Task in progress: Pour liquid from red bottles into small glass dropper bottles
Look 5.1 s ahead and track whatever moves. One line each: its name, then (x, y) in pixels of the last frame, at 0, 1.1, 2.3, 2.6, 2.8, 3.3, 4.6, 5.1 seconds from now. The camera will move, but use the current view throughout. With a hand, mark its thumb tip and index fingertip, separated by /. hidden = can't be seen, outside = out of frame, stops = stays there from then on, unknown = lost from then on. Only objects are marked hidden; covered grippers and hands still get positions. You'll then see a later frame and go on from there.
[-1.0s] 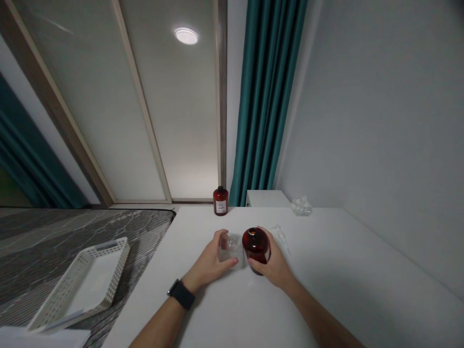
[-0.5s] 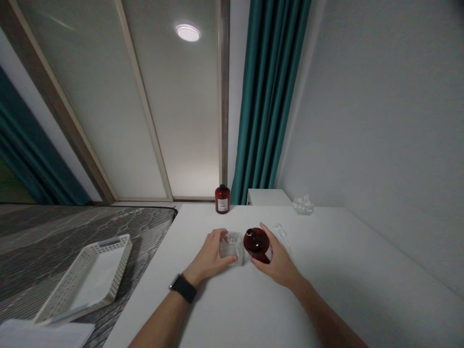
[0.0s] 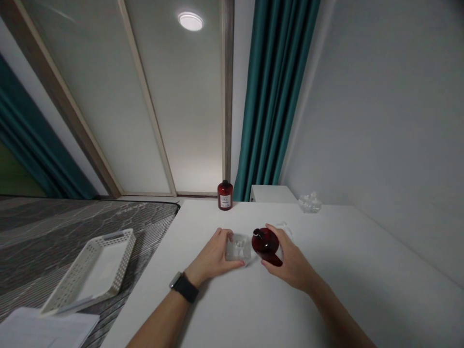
small clear glass bottle: (238, 248) (240, 250) (244, 252) stops
left hand: (240, 262)/(235, 242) (244, 265)/(238, 240) (247, 270)/(243, 233) (247, 270)/(243, 237) (248, 271)/(242, 239) stops
right hand: (266, 259)/(265, 226) (259, 261)/(259, 233) (270, 266)/(257, 239) (271, 267)/(256, 240) (270, 266)/(257, 239) (270, 264)/(254, 238) (270, 260)/(251, 235) (271, 260)/(252, 235)

